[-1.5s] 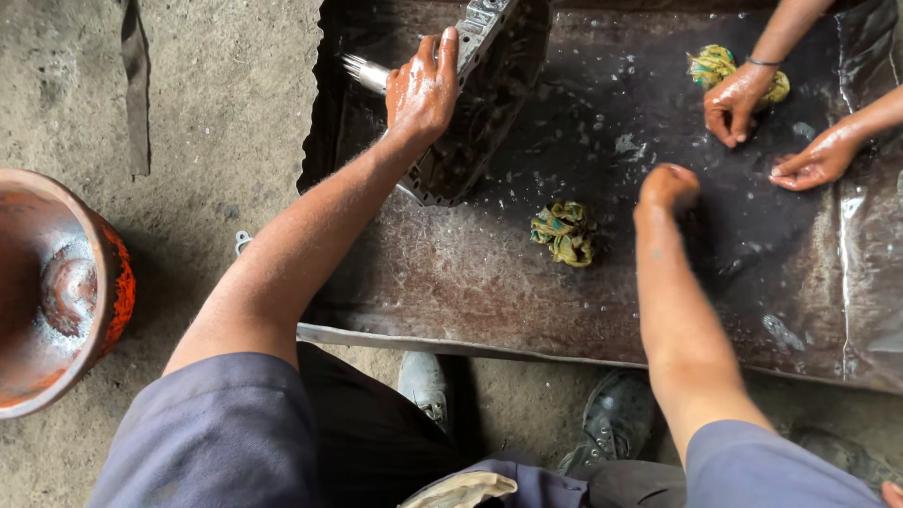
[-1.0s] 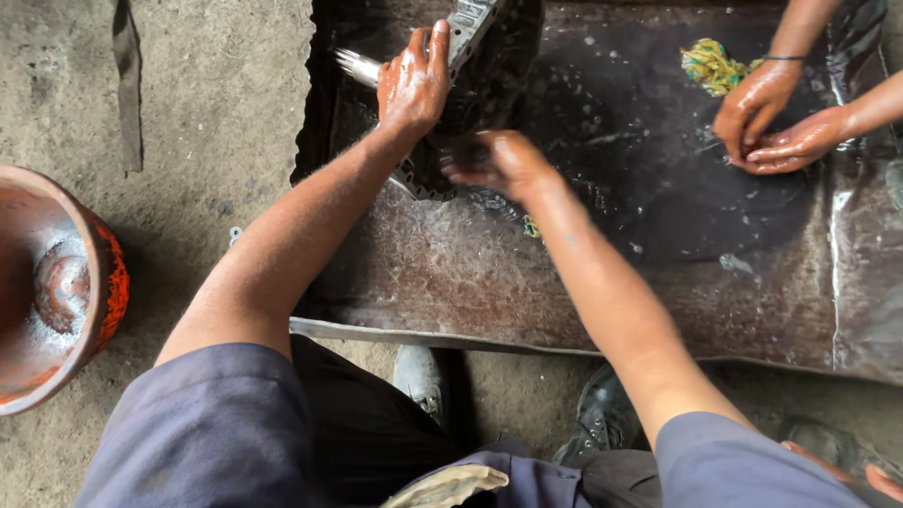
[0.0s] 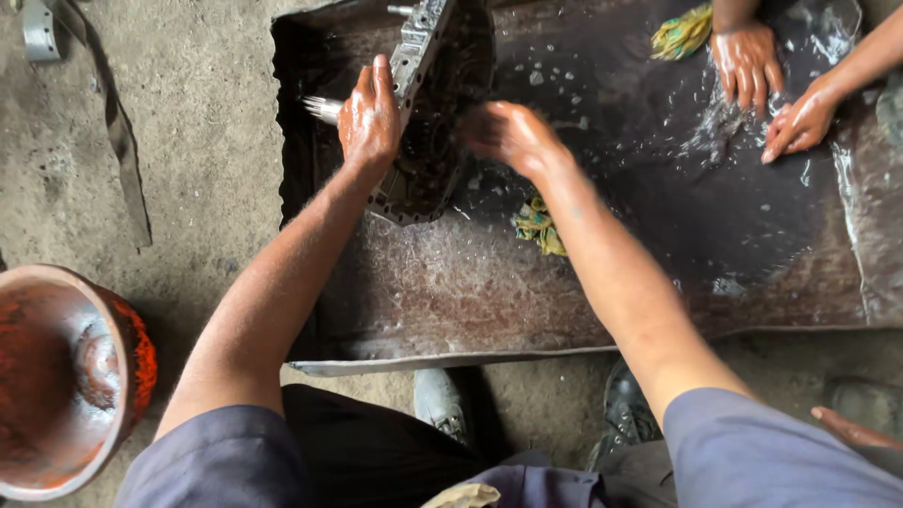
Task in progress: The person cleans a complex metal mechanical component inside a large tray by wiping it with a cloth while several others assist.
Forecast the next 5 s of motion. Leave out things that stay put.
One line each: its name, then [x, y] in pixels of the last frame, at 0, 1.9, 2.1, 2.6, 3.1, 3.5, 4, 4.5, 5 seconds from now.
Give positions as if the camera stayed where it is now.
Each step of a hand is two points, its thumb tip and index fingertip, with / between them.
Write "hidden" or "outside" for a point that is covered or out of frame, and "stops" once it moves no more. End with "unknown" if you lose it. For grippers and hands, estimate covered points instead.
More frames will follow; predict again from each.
left hand: [390, 94]/[379, 56] [380, 48]/[387, 72] [383, 47]/[389, 78] [381, 54]/[385, 76] [388, 55]/[394, 80] [388, 51]/[396, 84] [387, 50]/[390, 73] [389, 48]/[398, 79] [384, 47]/[390, 69]
right hand: [498, 107]/[477, 111] [560, 166]/[553, 173] [542, 161]/[553, 162] [604, 151]/[601, 147] [639, 148]/[637, 149] [507, 33]/[491, 29] [629, 147]/[623, 150] [503, 59]/[488, 57] [620, 146]/[628, 145]

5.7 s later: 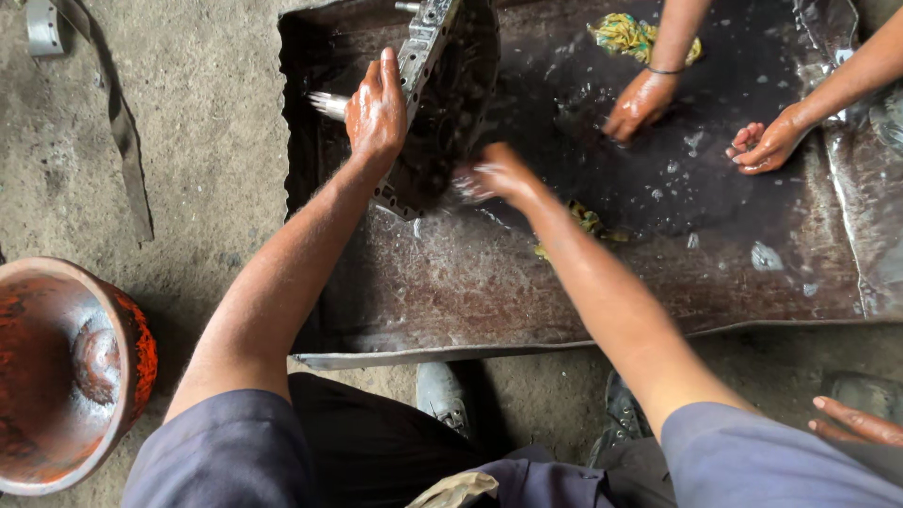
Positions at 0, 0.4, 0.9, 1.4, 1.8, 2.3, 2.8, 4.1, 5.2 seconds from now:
metal gearbox housing with splined shaft: [436, 92] [436, 94] [434, 84] [433, 90] [433, 92] [433, 101] [431, 106] [458, 103] [465, 111]
yellow-green cloth: [576, 226] [576, 226] [576, 226] [576, 226] [576, 226] [559, 243] [534, 222] [472, 227] [345, 204]
left hand: [389, 58]/[393, 74] [388, 53]/[392, 70] [381, 50]/[393, 80] [382, 49]/[395, 82] [378, 49]/[392, 72] [388, 56]/[391, 70] [317, 72]/[355, 91] [404, 125]/[425, 135] [446, 136]/[444, 119]
right hand: [468, 159]/[459, 164] [592, 157]/[589, 160] [424, 126]/[409, 134] [586, 156]/[590, 158] [512, 124]/[508, 118] [550, 257]/[555, 219] [542, 179]/[536, 177] [486, 160]/[476, 149] [449, 152]/[422, 148]

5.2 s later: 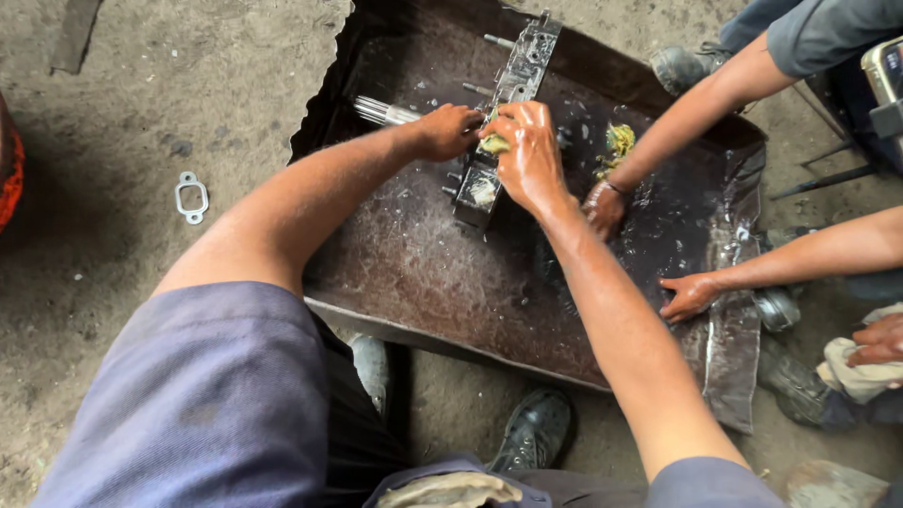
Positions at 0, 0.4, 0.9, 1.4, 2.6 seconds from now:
metal gearbox housing with splined shaft: [508, 127] [512, 128] [516, 130] [508, 131] [470, 140]
yellow-green cloth: [497, 143] [477, 190] [521, 127] [537, 72] [498, 88]
left hand: [483, 137]/[484, 122] [488, 135]/[485, 121] [490, 105]/[489, 101] [508, 114]/[488, 79] [470, 112]/[449, 87]
right hand: [504, 151]/[486, 134] [473, 207]/[470, 179] [521, 131]/[519, 113] [542, 70]/[553, 55] [491, 91]/[495, 75]

